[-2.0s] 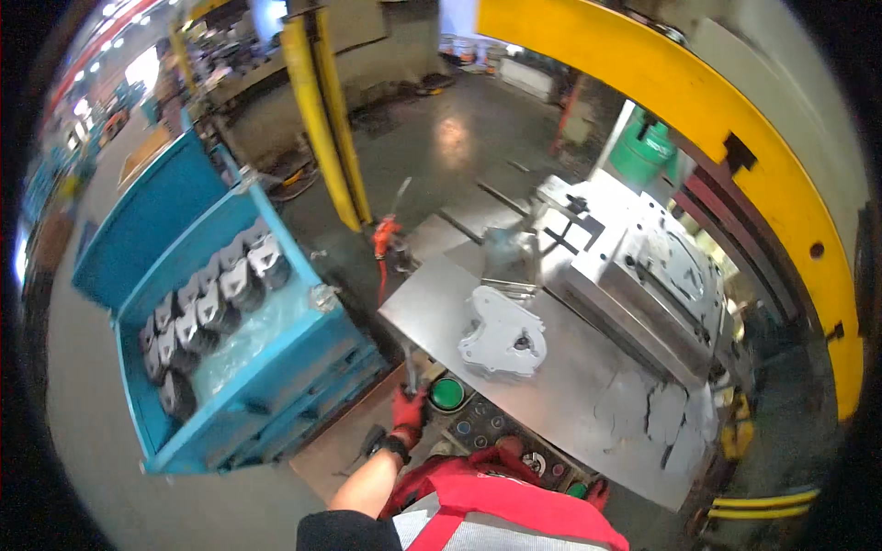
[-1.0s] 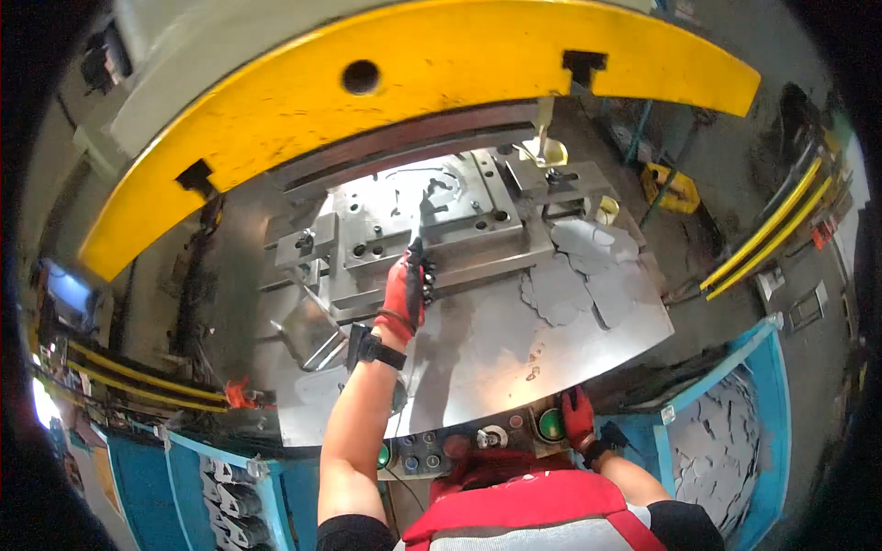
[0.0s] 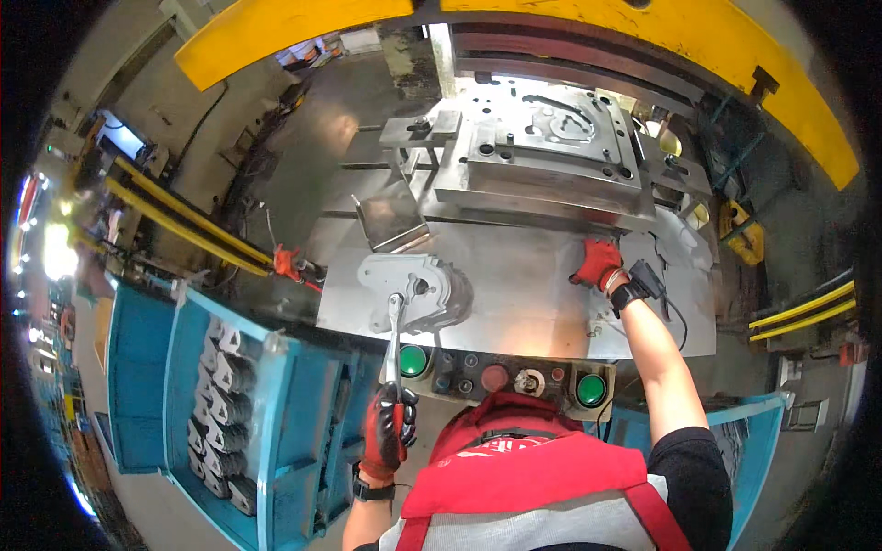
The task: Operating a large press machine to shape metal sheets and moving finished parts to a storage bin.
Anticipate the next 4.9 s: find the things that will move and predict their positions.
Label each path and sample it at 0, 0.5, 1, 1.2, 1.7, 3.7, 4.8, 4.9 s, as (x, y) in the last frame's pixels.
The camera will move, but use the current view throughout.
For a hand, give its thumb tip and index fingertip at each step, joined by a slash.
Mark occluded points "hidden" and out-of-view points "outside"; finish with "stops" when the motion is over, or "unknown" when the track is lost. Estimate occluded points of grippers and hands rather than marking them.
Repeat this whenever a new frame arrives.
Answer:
metal pick-up tool with red handle: (394, 364) (370, 354) (365, 351) (365, 349) (370, 343) (343, 377) (374, 355) (363, 361)
grey lobed sheet-metal plate: (612, 264) (592, 288) (558, 329) (557, 334) (539, 320) (562, 111) stops
left hand: (386, 394)/(406, 401) (375, 386)/(391, 389) (364, 380)/(388, 385) (365, 379)/(389, 382) (366, 373)/(391, 376) (374, 382)/(365, 373) (406, 365)/(380, 366) (387, 375)/(372, 371)
right hand: (572, 283)/(589, 244) (581, 275)/(593, 251) (551, 346)/(571, 313) (558, 368)/(568, 329) (567, 347)/(567, 321) (628, 374)/(638, 365) (586, 396)/(606, 385) (583, 393)/(603, 381)

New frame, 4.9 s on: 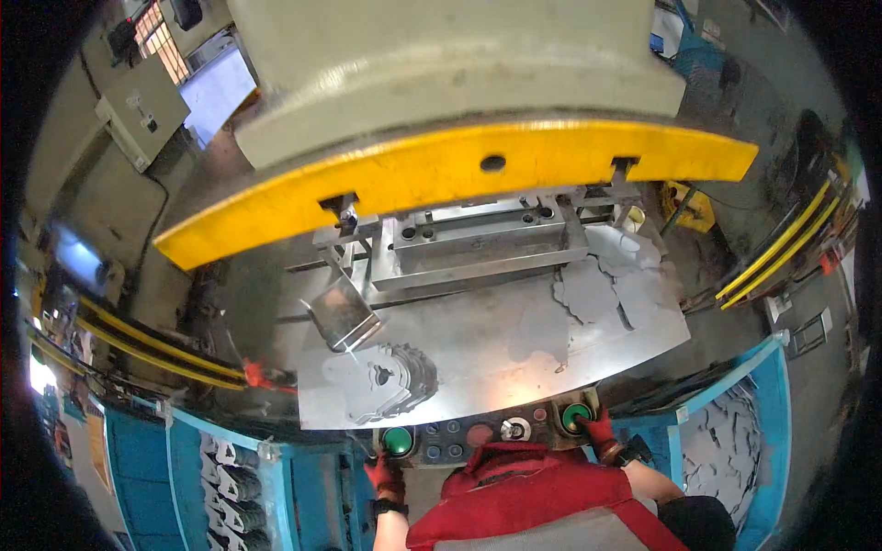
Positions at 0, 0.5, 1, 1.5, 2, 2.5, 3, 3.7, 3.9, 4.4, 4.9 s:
metal pick-up tool with red handle: (358, 445) (381, 343) (486, 231) (405, 416) (386, 453) stops
grey lobed sheet-metal plate: (473, 181) (473, 181) (479, 186) (383, 353) (370, 370) stops
left hand: (385, 453)/(370, 452) (411, 384)/(411, 366) (476, 245)/(486, 252) (438, 455)/(441, 447) (387, 493)/(370, 480) (477, 470)/(463, 456) (488, 486)/(476, 480) (491, 454)/(486, 425) (535, 443)/(534, 402) (523, 448)/(517, 415) (498, 433)/(502, 425)
right hand: (577, 420)/(593, 403) (577, 420)/(595, 402) (579, 420)/(590, 403) (601, 409)/(603, 402) (580, 388)/(580, 373) unknown

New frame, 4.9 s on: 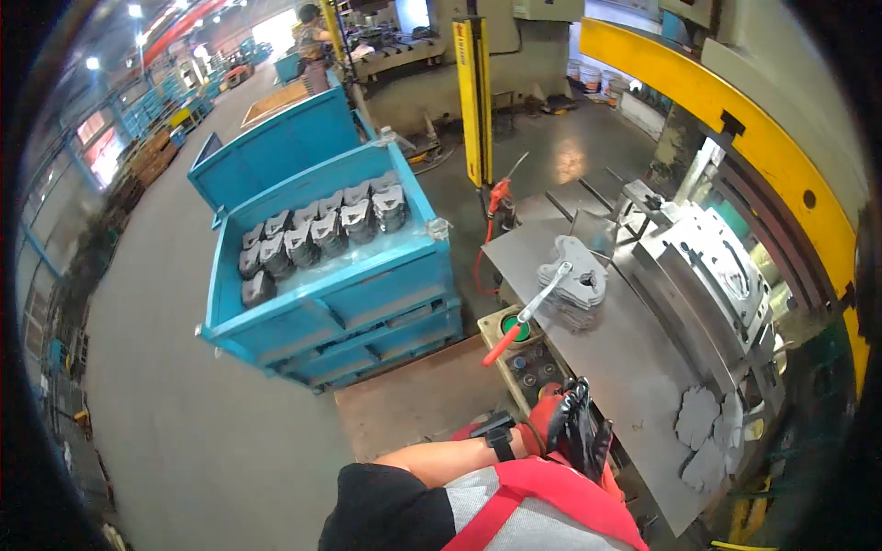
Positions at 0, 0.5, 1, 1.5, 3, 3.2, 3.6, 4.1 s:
left hand: (576, 397)/(582, 397) (578, 398)/(577, 379) (574, 459)/(601, 441) (580, 435)/(588, 409) (615, 433)/(608, 461) (608, 470)/(615, 470) (564, 445)/(591, 449) (555, 464)/(565, 469)
right hand: (555, 433)/(557, 405) (605, 420)/(593, 398) (595, 450)/(592, 439) (584, 446)/(579, 435) (602, 452)/(605, 437) (609, 450)/(613, 438) (603, 446)/(603, 430) (575, 468)/(576, 456)

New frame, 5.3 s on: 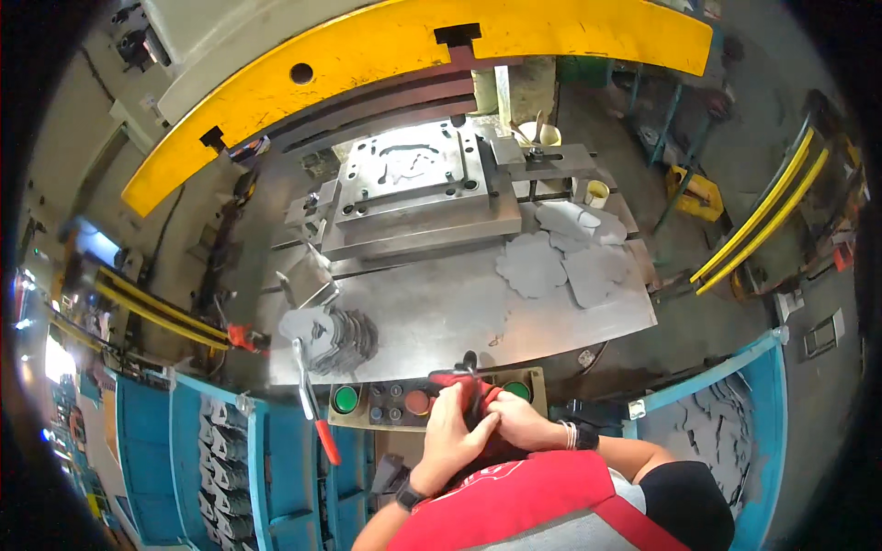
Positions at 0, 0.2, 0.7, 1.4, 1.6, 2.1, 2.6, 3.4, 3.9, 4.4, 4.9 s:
pair of red and black work gloves: (469, 391) (493, 376) (450, 310) (422, 302) stops
left hand: (492, 415)/(467, 388) (502, 387)/(491, 364) (418, 325)/(403, 318) (416, 496)/(423, 493) (418, 550)/(423, 548) outside outside outside outside outside outside
right hand: (489, 411)/(477, 406) (510, 389)/(495, 388) (561, 405)/(549, 402) (477, 470)/(470, 470) (417, 517)/(413, 518) outside outside unknown

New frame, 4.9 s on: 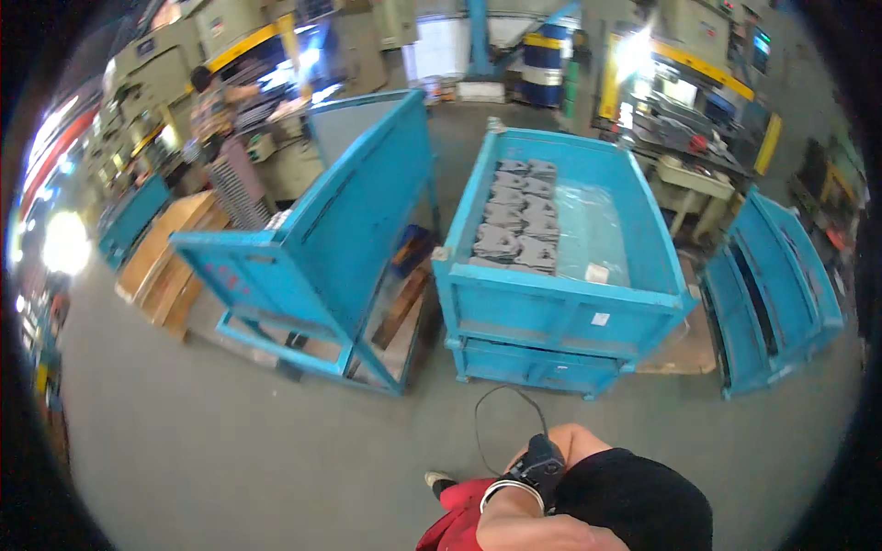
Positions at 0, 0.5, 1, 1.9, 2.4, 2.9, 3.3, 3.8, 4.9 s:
left hand: (383, 522)/(391, 522) (289, 477)/(299, 480) (137, 461)/(152, 454) (55, 365)/(62, 349) (50, 354)/(57, 342) (53, 330)/(60, 322) (57, 335)/(62, 332) (100, 349)/(101, 350) (108, 348)/(109, 351)
right hand: outside (255, 443)/(238, 426) (266, 428)/(269, 428) (193, 386)/(197, 387) (198, 388)/(203, 388) (157, 368)/(161, 369) (148, 368)/(151, 369) (162, 370)/(166, 371) (140, 338)/(144, 339)

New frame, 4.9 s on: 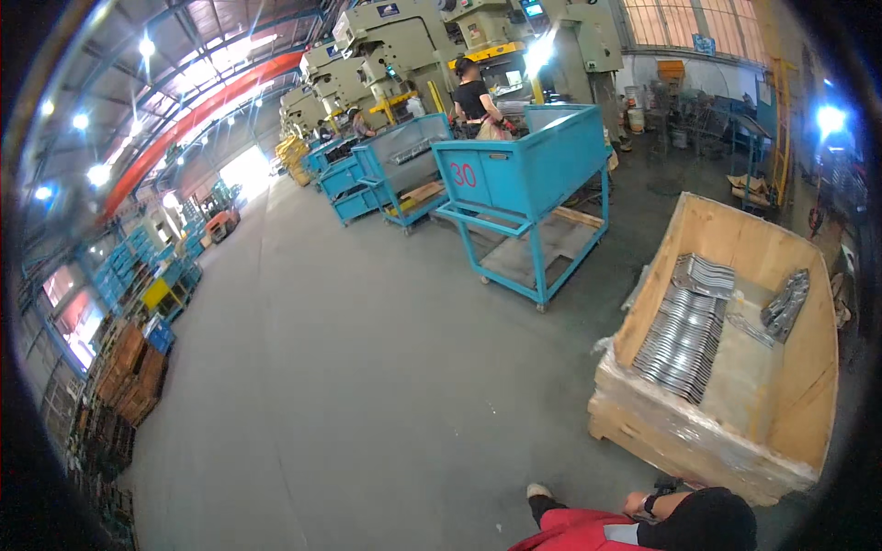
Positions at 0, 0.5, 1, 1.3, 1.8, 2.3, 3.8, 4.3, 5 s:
left hand: (471, 537)/(472, 544) (417, 482)/(419, 489) (361, 426)/(360, 431) (355, 387)/(357, 391) (332, 351)/(333, 354) (321, 327)/(322, 330) unknown
right hand: (622, 513)/(624, 512) (499, 414)/(500, 415) (488, 399)/(493, 403) (472, 376)/(479, 379) (380, 308)/(382, 311) (395, 316)/(398, 320) (361, 253)/(363, 256) (344, 229)/(344, 231) (346, 230)/(347, 232)

